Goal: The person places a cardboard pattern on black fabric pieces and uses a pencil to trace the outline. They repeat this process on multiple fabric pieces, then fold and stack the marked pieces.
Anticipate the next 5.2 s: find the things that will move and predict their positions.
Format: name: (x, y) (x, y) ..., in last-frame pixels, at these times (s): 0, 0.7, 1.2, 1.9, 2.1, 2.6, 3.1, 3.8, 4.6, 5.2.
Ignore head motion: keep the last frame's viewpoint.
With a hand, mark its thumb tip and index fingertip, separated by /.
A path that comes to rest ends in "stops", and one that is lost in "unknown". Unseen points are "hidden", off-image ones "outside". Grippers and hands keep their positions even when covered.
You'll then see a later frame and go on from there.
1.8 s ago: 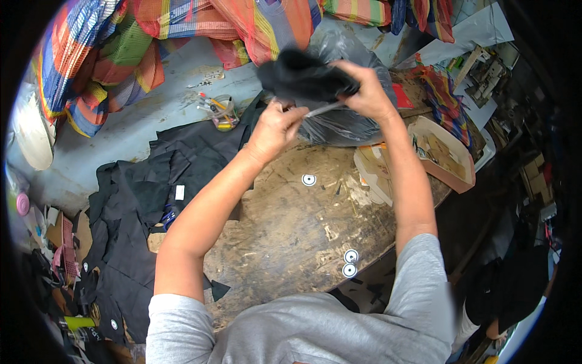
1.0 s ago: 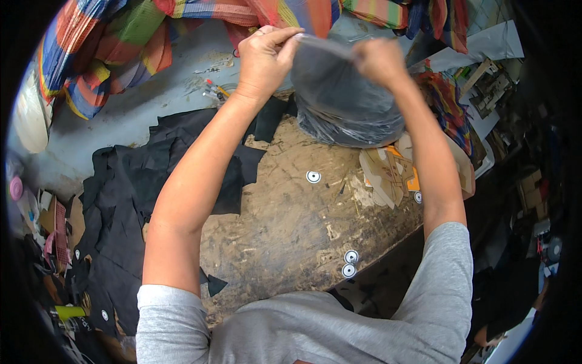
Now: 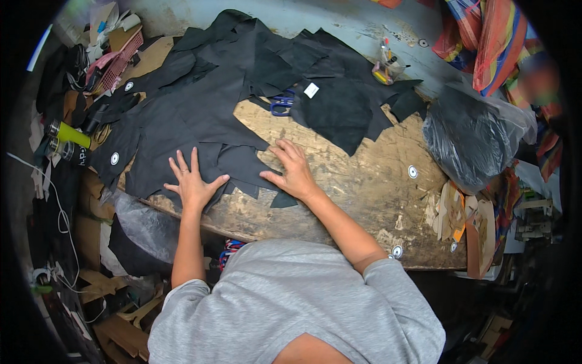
long black fabric piece: (182, 155) (185, 165) (192, 149) (265, 139) (281, 127) (328, 135) (345, 176) (342, 185) (336, 185) (325, 183)
stack of small cardboard templates: (451, 211) (451, 211) (451, 211) (451, 211) (451, 211) (451, 211) (451, 211) (452, 208) (443, 210) (395, 152)
left hand: (227, 177)/(195, 149) (173, 140)/(144, 144) (175, 141)/(157, 149) (228, 148)/(240, 133) (198, 132)/(208, 111) (190, 114)/(198, 96) (270, 157)/(274, 154) (260, 173)/(257, 176) (261, 176)/(256, 175) (260, 183)/(250, 174)
right hand: (265, 174)/(273, 153) (261, 175)/(270, 155) (224, 185)/(218, 155) (290, 157)/(283, 140) (334, 151)/(335, 136) (420, 171)/(423, 156) (410, 193)/(413, 188) (440, 203)/(454, 218) (442, 209)/(444, 214) (388, 161)/(400, 154)

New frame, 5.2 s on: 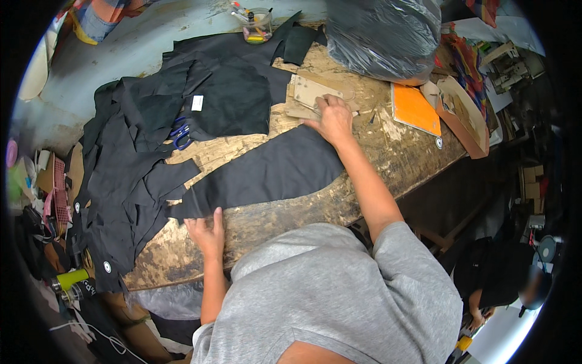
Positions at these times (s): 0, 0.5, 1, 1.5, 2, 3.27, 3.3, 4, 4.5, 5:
long black fabric piece: (266, 173) (260, 179) (260, 179) (260, 179) (260, 179) (255, 180) (256, 178) (247, 181) stops
rounded cardboard pattern: hidden (366, 91) (365, 80) (284, 188) (288, 186) (219, 193) (223, 190) (259, 182) (231, 184) (238, 185)
stack of small cardboard templates: (314, 96) (315, 101) (315, 101) (315, 101) (310, 96) (300, 98) stops
thin yellow pencil: (373, 116) hidden hidden hidden hidden hidden hidden hidden (309, 100) (361, 104)
left hand: (216, 211)/(203, 209) (197, 211)/(174, 216) (180, 227)/(179, 228) (155, 230)/(137, 237) (290, 212)/(278, 180) (219, 205)/(224, 194) (220, 203)/(227, 193) (291, 219)/(284, 204) (264, 204)/(245, 181) (269, 207)/(252, 182)
right hand: (313, 109)/(321, 95) (342, 93)/(356, 92) (364, 94)/(383, 87) (316, 159)/(318, 139) (313, 110)/(320, 91) (335, 137)/(338, 132) (339, 134)/(343, 129) (276, 171)/(274, 162) (320, 76)/(304, 89) (365, 95)/(358, 96)

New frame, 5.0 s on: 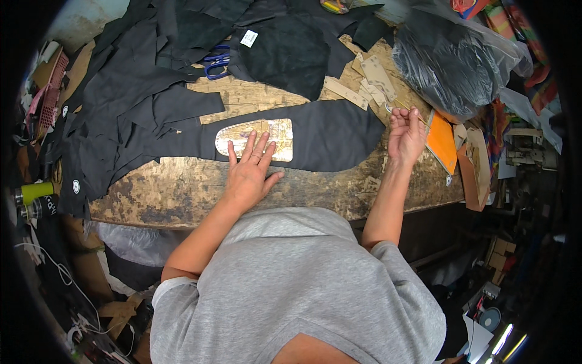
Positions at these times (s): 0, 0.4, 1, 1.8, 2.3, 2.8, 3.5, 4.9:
thin yellow pencil: (409, 116) (325, 106) (244, 124) (260, 104) (291, 113) (294, 155) (235, 151) (299, 130)
left hand: (280, 175)/(272, 142) (282, 174)/(273, 143) (282, 173)/(271, 145) (283, 170)/(274, 140) (275, 173)/(274, 140) (279, 156)/(270, 144) (285, 119)/(276, 138) (285, 166)/(272, 142)
right hand: (416, 110)/(410, 108) (328, 102)/(319, 103) (235, 136)/(237, 136) (249, 109)/(253, 108) (280, 112)/(281, 112) (291, 154)/(293, 151) (232, 158)/(230, 153) (294, 134)/(296, 132)

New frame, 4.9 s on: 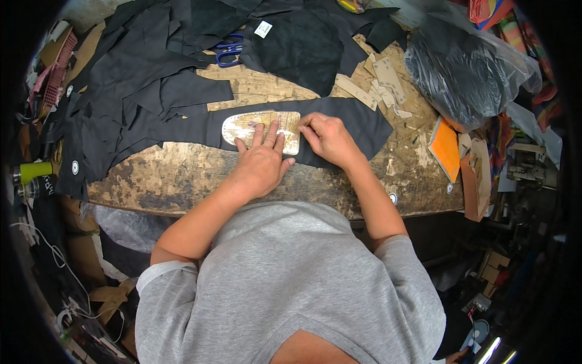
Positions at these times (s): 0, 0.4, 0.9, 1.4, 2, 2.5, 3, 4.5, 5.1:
long black fabric piece: (303, 135) (303, 135) (303, 135) (303, 135) (303, 135) (303, 135) (255, 128) (240, 123) (240, 125)
rounded cardboard pattern: (262, 131) (263, 131) (262, 132) (202, 120) (203, 120) (200, 124) (188, 120) (279, 149) (279, 140)
thin yellow pencil: (307, 125) (298, 103) (317, 85) (314, 144) (315, 152) (344, 138) (331, 141) hidden (339, 145)
left hand: (290, 160)/(278, 135) (292, 160)/(279, 135) (283, 161)/(276, 136) (220, 134)/(194, 112) (219, 134)/(184, 108) (199, 137)/(181, 115) (175, 135)/(171, 129) (301, 205)/(290, 168) (309, 200)/(294, 157)
right hand: (302, 128)/(304, 126) (293, 111)/(298, 107) (301, 88)/(302, 89) (300, 137)/(298, 133) (299, 151)/(301, 151) (331, 134)/(326, 132) (315, 148)/(319, 129) (315, 112)/(309, 101) (322, 145)/(327, 134)

